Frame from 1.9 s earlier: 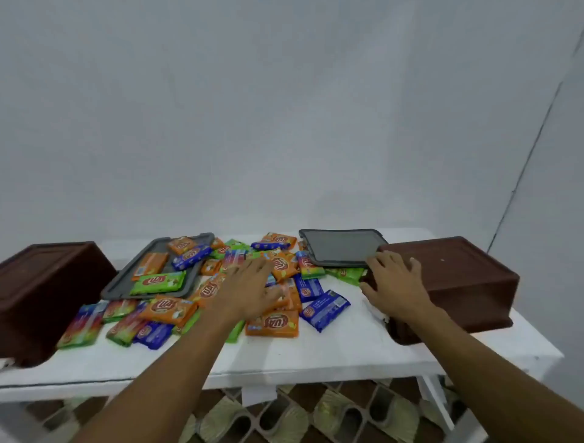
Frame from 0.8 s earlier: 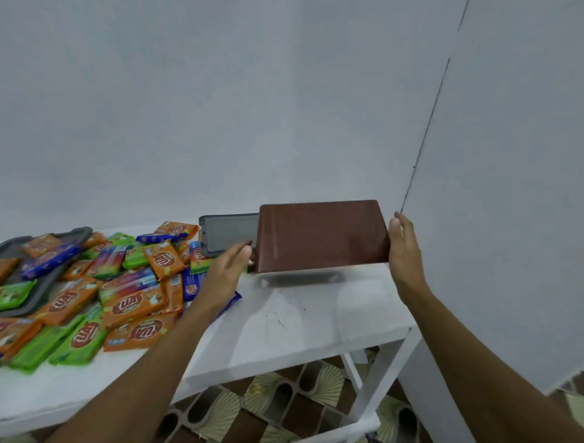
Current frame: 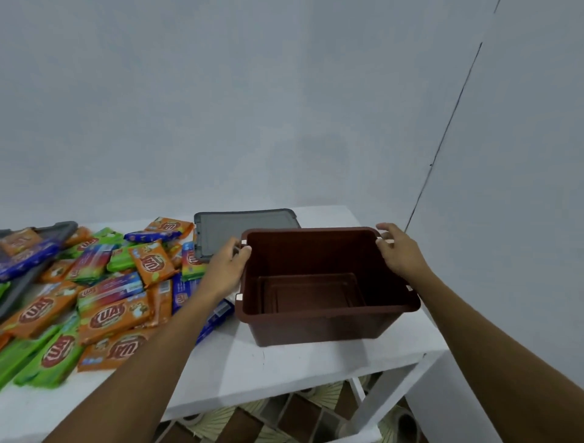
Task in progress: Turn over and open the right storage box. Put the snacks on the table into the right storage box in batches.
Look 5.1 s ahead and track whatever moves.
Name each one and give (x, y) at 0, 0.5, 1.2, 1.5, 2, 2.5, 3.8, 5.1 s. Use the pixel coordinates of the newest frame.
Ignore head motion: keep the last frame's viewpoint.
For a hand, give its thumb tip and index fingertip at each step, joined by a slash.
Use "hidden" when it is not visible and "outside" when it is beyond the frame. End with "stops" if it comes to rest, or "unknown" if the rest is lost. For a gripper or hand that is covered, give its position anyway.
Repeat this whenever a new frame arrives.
blue snack packet: (215, 319) (216, 314) (71, 309) (65, 311) (71, 298) (221, 227) (281, 282) (281, 282)
orange snack packet: (113, 317) (113, 317) (113, 317) (102, 319) (118, 284) (297, 248) (331, 280) hidden
rainbow snack packet: (110, 291) (110, 291) (110, 291) (110, 291) (110, 291) (110, 291) (110, 291) (48, 287)
left hand: (249, 245)/(252, 251) (227, 327)/(215, 301) (73, 287)/(82, 282) (62, 300)/(71, 281) (77, 270)/(86, 270) (230, 249)/(226, 212) (230, 246)/(229, 238) (46, 264)/(53, 258)
right hand: (379, 237)/(376, 225) (332, 245)/(326, 229) (146, 297)/(136, 284) (116, 335)/(115, 298) (125, 308)/(130, 266) (300, 271)/(294, 241) (301, 269)/(295, 260) (146, 256)/(140, 250)

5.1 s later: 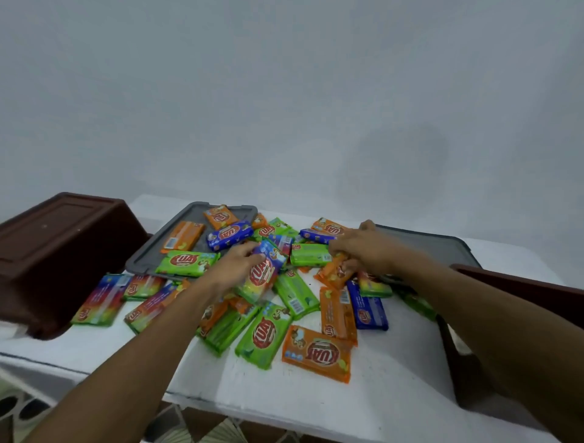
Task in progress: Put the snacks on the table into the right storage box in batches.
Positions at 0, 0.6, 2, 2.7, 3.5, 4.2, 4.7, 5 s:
blue snack packet: (485, 336) (485, 336) (505, 341) (487, 342) stops
orange snack packet: hidden outside (567, 354) (554, 360) stops
rainbow snack packet: (261, 271) (384, 264) (508, 381) stops
orange snack packet: (338, 270) (487, 275) (576, 397) stops
orange snack packet: (338, 315) (338, 315) (338, 315) (344, 312) (290, 297) (290, 296) (365, 283) (472, 287)
blue snack packet: (368, 307) (368, 307) (368, 307) (368, 307) (354, 295) (357, 295) (475, 286) outside
left hand: (263, 251)/(260, 243) (390, 251)/(388, 243) (500, 361)/(506, 346) (370, 332)/(342, 297) (295, 282)/(297, 282) (294, 282)/(298, 278) (374, 268)/(377, 265) (495, 271)/(492, 263)
right hand: (339, 264)/(333, 255) (491, 267)/(485, 261) (577, 362)/(529, 346) (493, 295)/(477, 297) (346, 318)/(356, 293) (353, 295)/(358, 291) (469, 274)/(484, 260) outside

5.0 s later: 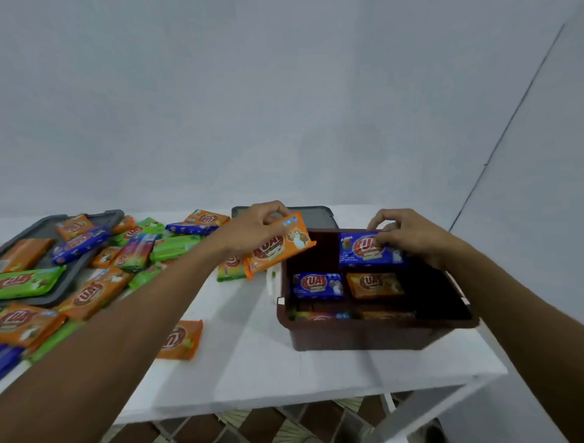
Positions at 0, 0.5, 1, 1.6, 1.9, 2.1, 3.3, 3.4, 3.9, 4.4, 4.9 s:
orange snack packet: (278, 244) (336, 281) (335, 281) (334, 281) (320, 280) stops
blue snack packet: (370, 248) (370, 285) (364, 283) (364, 282) (378, 288) (371, 282) stops
green snack packet: (108, 337) (108, 337) (108, 337) (108, 337) (108, 337) (108, 337) (129, 321) (130, 318) (175, 276) (319, 247) (332, 314)
orange snack packet: (180, 340) (180, 340) (180, 340) (180, 340) (180, 340) (180, 340) (196, 334) (190, 325) (231, 265) (383, 294) (380, 314)
left hand: (290, 226)/(292, 220) (327, 296)/(338, 255) (327, 300)/(338, 260) (327, 292)/(318, 266) (288, 256)/(289, 231) (189, 308)/(192, 285) (124, 349)/(127, 291) (124, 346)/(127, 290) (180, 273)/(181, 262) (325, 234)/(324, 233) (334, 316)/(332, 310)
right hand: (370, 240)/(369, 233) (384, 271)/(379, 259) (370, 294)/(361, 265) (374, 298)/(370, 266) (344, 273)/(345, 266) (299, 256)/(304, 258) (212, 338)/(186, 306) (201, 337)/(191, 297) (231, 292)/(231, 258) (381, 290)/(366, 281) (393, 316)/(375, 309)

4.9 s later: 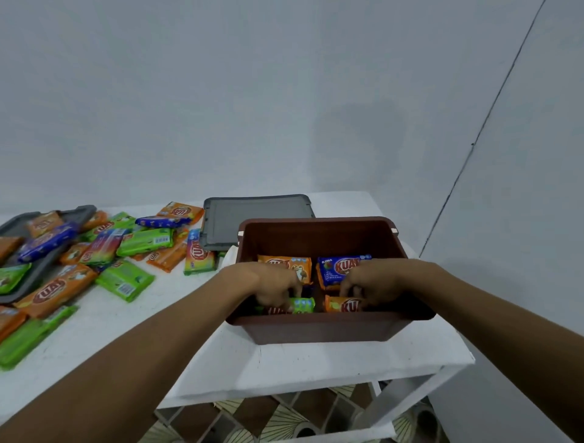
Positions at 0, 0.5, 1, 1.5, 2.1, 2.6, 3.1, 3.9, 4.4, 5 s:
orange snack packet: (287, 268) (299, 273) (299, 274) (295, 273) (279, 277) stops
blue snack packet: (343, 269) (331, 274) (333, 278) (330, 274) (335, 275) (340, 276) stops
green snack packet: (292, 306) (279, 310) stops
orange snack packet: (56, 290) (56, 290) (56, 290) (56, 290) (56, 290) (75, 284) (63, 282) (181, 235) (294, 257) (297, 270)
green snack packet: (125, 279) (125, 279) (125, 279) (125, 279) (125, 279) (121, 294) (138, 275) (266, 230) (342, 270) (337, 267)
left hand: (294, 308)/(296, 302) (294, 296)/(288, 282) (293, 288)/(291, 261) (287, 281)/(283, 263) (141, 308)/(134, 275) (71, 300)/(64, 267) (66, 302)/(47, 246) (184, 256)/(185, 216) (290, 271)/(299, 242) (287, 285)/(301, 243)
right hand: (356, 307)/(341, 300) (337, 278)/(323, 270) (337, 288)/(315, 264) (335, 292)/(332, 270) (218, 244)/(224, 249) (107, 326)/(116, 285) (139, 262)/(132, 272) (256, 256)/(265, 218) (348, 281)/(338, 258) (340, 282)/(335, 246)

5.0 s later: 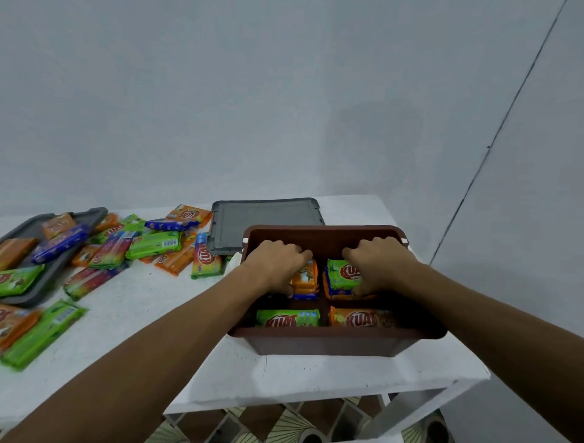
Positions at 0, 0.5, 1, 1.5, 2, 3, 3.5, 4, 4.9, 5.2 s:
orange snack packet: (304, 277) (292, 273) stops
green snack packet: (43, 334) (43, 334) (43, 334) (84, 323) (74, 308) (130, 273) (265, 251) (296, 315) (283, 316) (283, 316)
orange snack packet: (176, 258) (176, 258) (176, 258) (176, 258) (171, 286) (222, 237) (350, 290) (351, 314) (362, 315) (362, 315)
green snack packet: (153, 244) (153, 244) (153, 244) (153, 244) (153, 244) (153, 244) (153, 244) (153, 244) (153, 244) (143, 259)
left hand: (294, 292)/(309, 248) (283, 270)/(281, 259) (125, 303)/(118, 276) (91, 333)/(92, 297) (69, 308)/(94, 297) (153, 251)/(155, 250) (289, 238)/(293, 225) (304, 313)/(302, 305) (241, 247)/(245, 240) (171, 292)/(172, 268)
right hand: (348, 290)/(344, 252) (338, 276)/(334, 258) (218, 252)/(224, 256) (137, 295)/(146, 264) (144, 304)/(162, 271) (204, 241)/(210, 213) (351, 279)/(347, 269) (362, 313)/(350, 310) (315, 274)/(302, 267) (244, 252)/(241, 256)

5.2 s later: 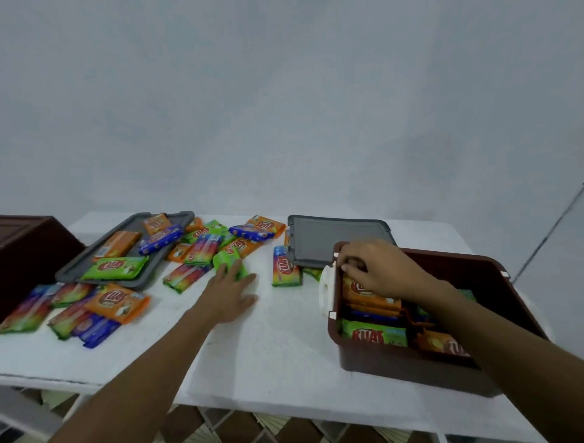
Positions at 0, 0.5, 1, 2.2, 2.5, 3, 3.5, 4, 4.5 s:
green snack packet: (229, 261) (195, 284) (204, 297) (226, 276) (306, 253) (388, 292) (386, 289) (373, 285) hidden
rainbow snack packet: (286, 266) (280, 261) (260, 291) (271, 270) (393, 268) (438, 299) (440, 297) (439, 302) (430, 294)
left hand: (256, 295)/(256, 273) (181, 289)/(182, 274) (183, 299)/(197, 295) (238, 291)/(234, 251) (315, 276)/(313, 237) (385, 310)/(393, 275) (377, 310)/(388, 268) (355, 262)/(354, 255) (208, 285)/(196, 262)
right hand: (342, 266)/(337, 269) (245, 297)/(261, 269) (268, 302)/(264, 283) (259, 287)/(274, 249) (380, 286)/(386, 254) (441, 312)/(427, 283) (440, 320)/(423, 279) (413, 284)/(414, 285) (290, 266)/(303, 270)

